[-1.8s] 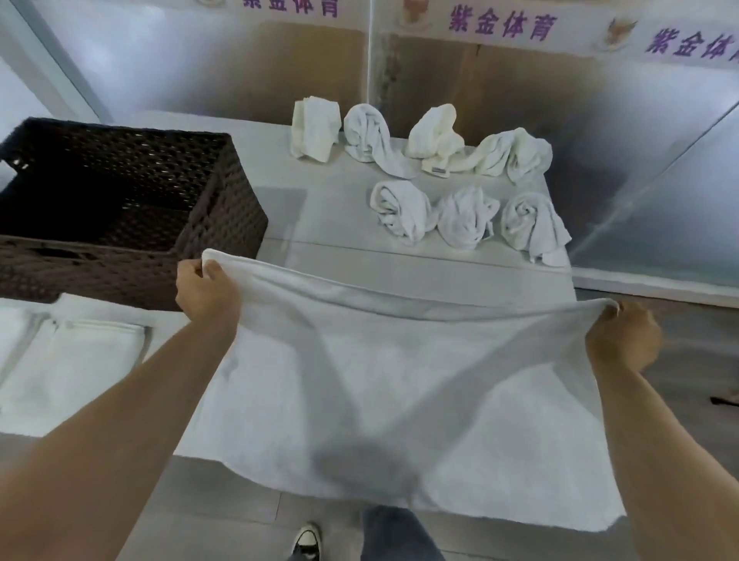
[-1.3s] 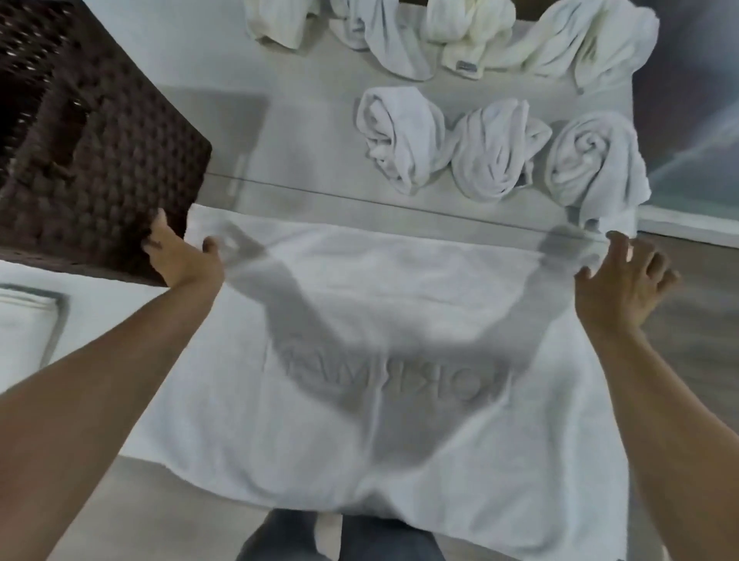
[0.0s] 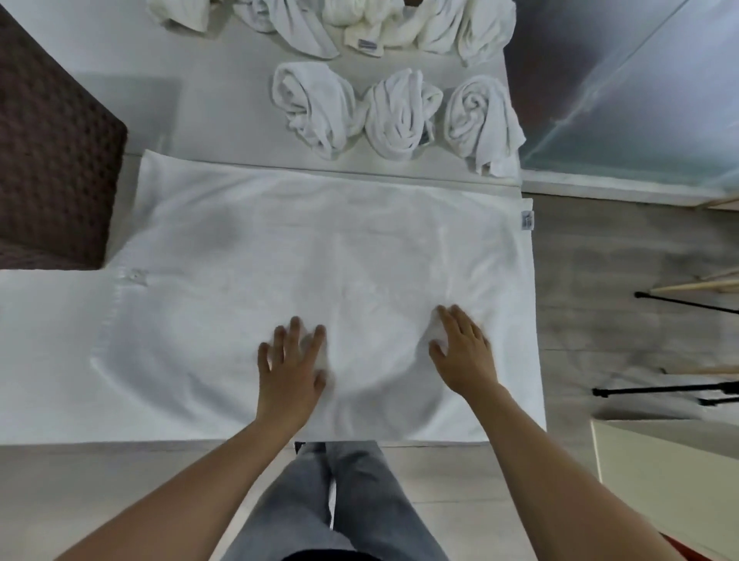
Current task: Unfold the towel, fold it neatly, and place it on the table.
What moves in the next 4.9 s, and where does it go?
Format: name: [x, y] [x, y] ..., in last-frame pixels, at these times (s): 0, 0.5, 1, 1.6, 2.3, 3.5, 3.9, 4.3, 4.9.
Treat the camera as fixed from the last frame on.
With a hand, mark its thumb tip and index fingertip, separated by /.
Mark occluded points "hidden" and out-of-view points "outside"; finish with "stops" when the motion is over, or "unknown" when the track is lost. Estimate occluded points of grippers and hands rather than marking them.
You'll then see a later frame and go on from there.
white towel with embossed lettering: [323, 303] [335, 308] [376, 308] [389, 313] [391, 320] [223, 312] [205, 321] [219, 305] [216, 302]
left hand: [320, 377]/[316, 332] [389, 440]/[387, 388] [548, 467]/[523, 416] [534, 458]/[531, 416] [512, 431]/[520, 435] [106, 439]/[123, 432] [62, 430]/[77, 427] [73, 410]/[81, 414] [103, 369]/[80, 386]
right hand: [435, 342]/[443, 308] [475, 345]/[467, 323] [541, 292]/[531, 265] [530, 251]/[526, 249] [536, 194]/[520, 190] [190, 101]/[192, 116] [131, 142]/[140, 137] [260, 288]/[263, 274] [318, 409]/[330, 409]

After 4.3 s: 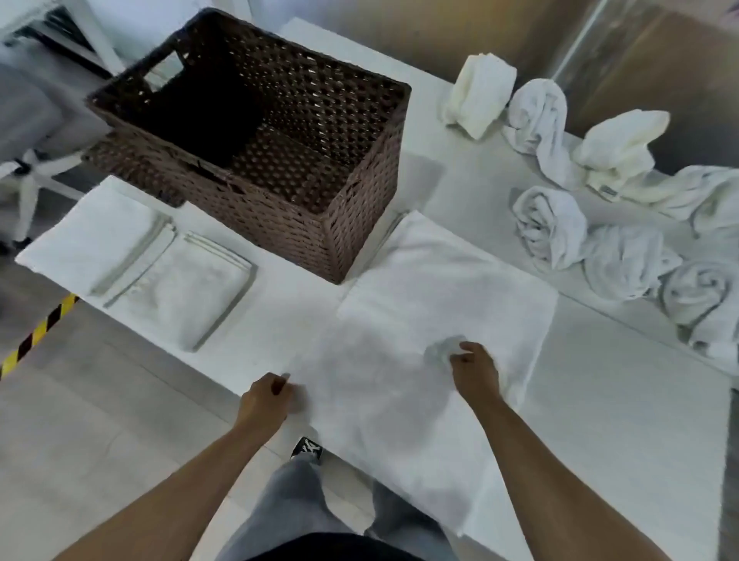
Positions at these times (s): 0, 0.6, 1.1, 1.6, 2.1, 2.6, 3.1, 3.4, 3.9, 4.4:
white towel with embossed lettering: [421, 359] [423, 356] [417, 370] [394, 437] [408, 406] [419, 360] [430, 346] [431, 343] [431, 343] [427, 359]
left hand: [287, 386]/[289, 392] [325, 367]/[309, 373] [302, 396]/[291, 396] [266, 465]/[268, 443] [271, 398]/[284, 392] [339, 285]/[332, 299] [359, 268]/[356, 274] [398, 338]/[406, 305] [413, 380]/[413, 350] [413, 368]/[433, 336]
right hand: [456, 359]/[459, 347] [466, 499]/[471, 503] [474, 522]/[476, 518] outside [555, 508]/[548, 504] [566, 378]/[555, 390] [542, 333]/[536, 343] [540, 335]/[539, 321] [486, 362]/[488, 333] [452, 450]/[472, 416]

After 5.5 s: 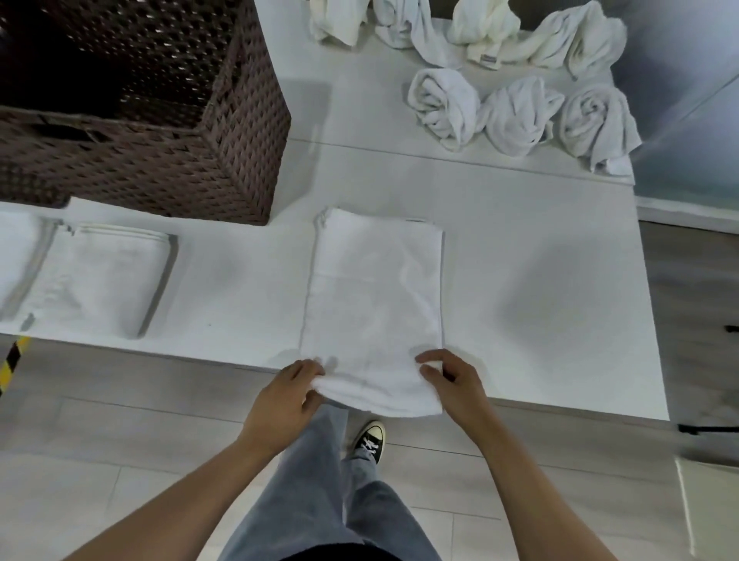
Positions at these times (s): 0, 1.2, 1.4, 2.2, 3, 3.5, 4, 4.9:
white towel with embossed lettering: [374, 310] [377, 296] [379, 294] [375, 293] [306, 302] [233, 288] [236, 285] [225, 272]
left hand: [317, 394]/[324, 377] [324, 305]/[322, 299] [325, 291]/[318, 299] [355, 291]/[361, 260] [302, 348]/[261, 312] [240, 337]/[188, 305] [241, 329]/[202, 297] [293, 262]/[300, 237]
right hand: [424, 368]/[416, 357] [431, 277]/[428, 278] [432, 273]/[431, 287] [433, 275]/[448, 269] [345, 319]/[341, 285] [264, 310]/[259, 263] [271, 299]/[268, 257] [368, 258]/[371, 228]

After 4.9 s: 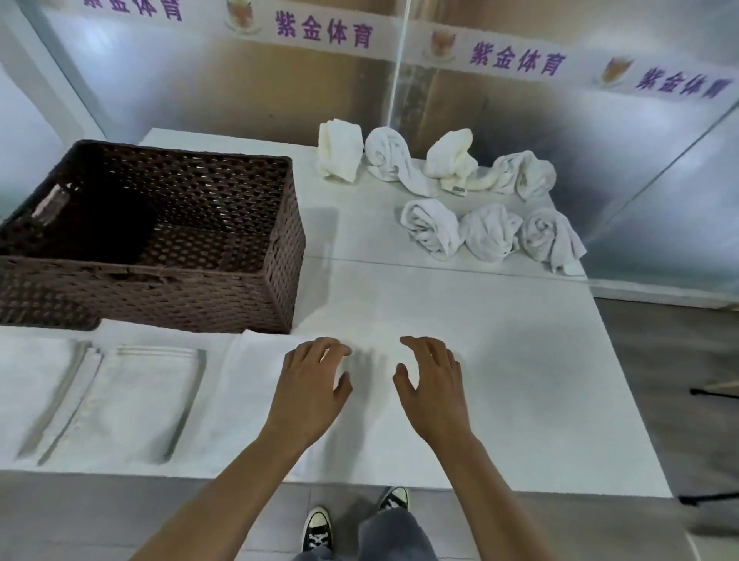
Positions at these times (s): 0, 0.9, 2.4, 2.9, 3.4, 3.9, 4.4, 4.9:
small white towel with label: [431, 227] [431, 227] [440, 342] [443, 339] [434, 319] [419, 320] [425, 299] [464, 296]
left hand: [342, 378]/[348, 356] [408, 313]/[407, 298] [457, 313]/[447, 279] [478, 279]/[480, 274] [427, 215]/[429, 230] [404, 218]/[408, 231] [412, 223]/[394, 208] [495, 160]/[491, 170]
right hand: [404, 370]/[404, 343] [464, 272]/[464, 252] [460, 272]/[471, 291] [486, 249]/[488, 266] [453, 271]/[484, 212] [436, 283]/[454, 256] [527, 174]/[524, 185] [494, 241]/[490, 227]

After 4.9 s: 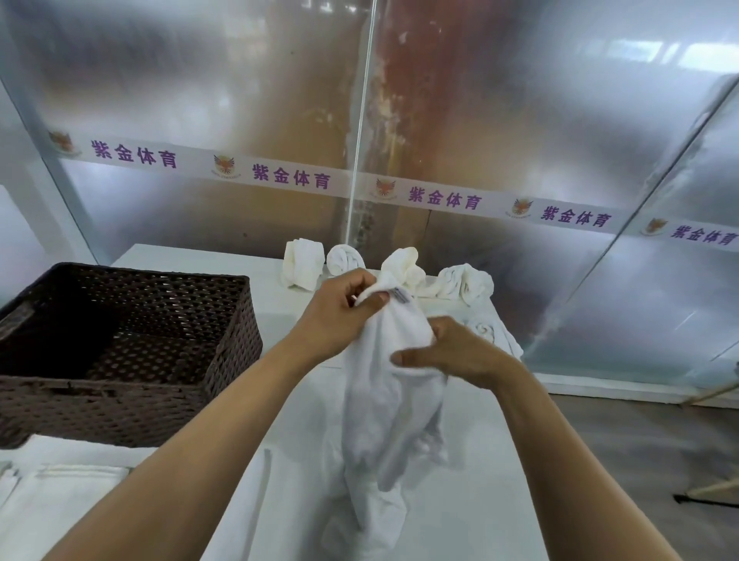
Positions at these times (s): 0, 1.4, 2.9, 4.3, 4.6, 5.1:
small white towel with label: [387, 405] [401, 202] [392, 548] [367, 481] [362, 492] [389, 519]
left hand: [385, 295]/[380, 304] [289, 123]/[291, 123] [275, 536]/[261, 557] [301, 534]/[302, 504] outside/[291, 539] outside
right hand: [390, 358]/[393, 345] [536, 173]/[530, 175] [507, 498]/[501, 504] [442, 488]/[445, 476] [459, 549]/[464, 558] outside

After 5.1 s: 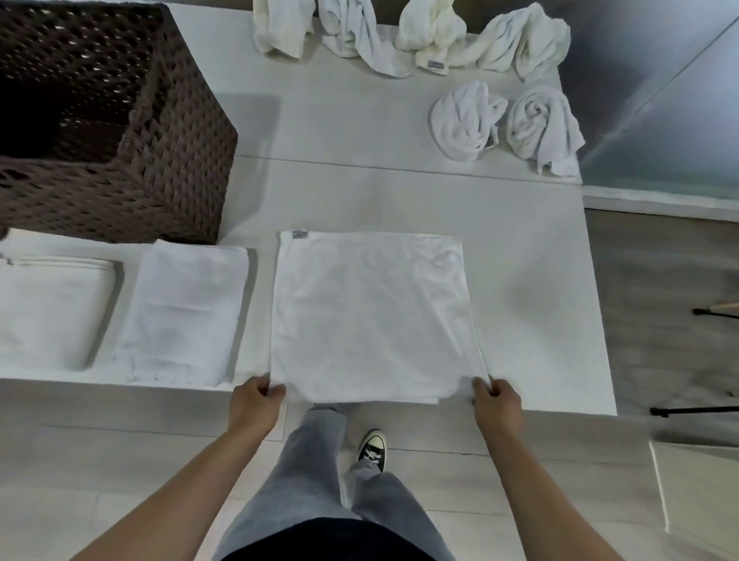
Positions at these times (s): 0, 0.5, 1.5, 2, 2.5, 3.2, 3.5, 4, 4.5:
small white towel with label: [373, 317] [394, 358] [394, 312] [377, 304] [377, 301] [366, 339] [362, 337] [362, 319] [365, 368]
left hand: [282, 386]/[274, 395] [281, 422]/[273, 411] [328, 301]/[317, 282] [365, 336]/[354, 313] [371, 386]/[371, 352] [350, 376]/[351, 373] [328, 330]/[331, 327] [335, 323]/[316, 307] [334, 359]/[319, 356]
right hand: [482, 383]/[480, 399] [509, 421]/[516, 405] [471, 300]/[475, 273] [430, 334]/[432, 318] [393, 371]/[399, 355] [384, 427]/[383, 395] [392, 350]/[391, 350] [390, 300]/[401, 301] [383, 341]/[392, 358]

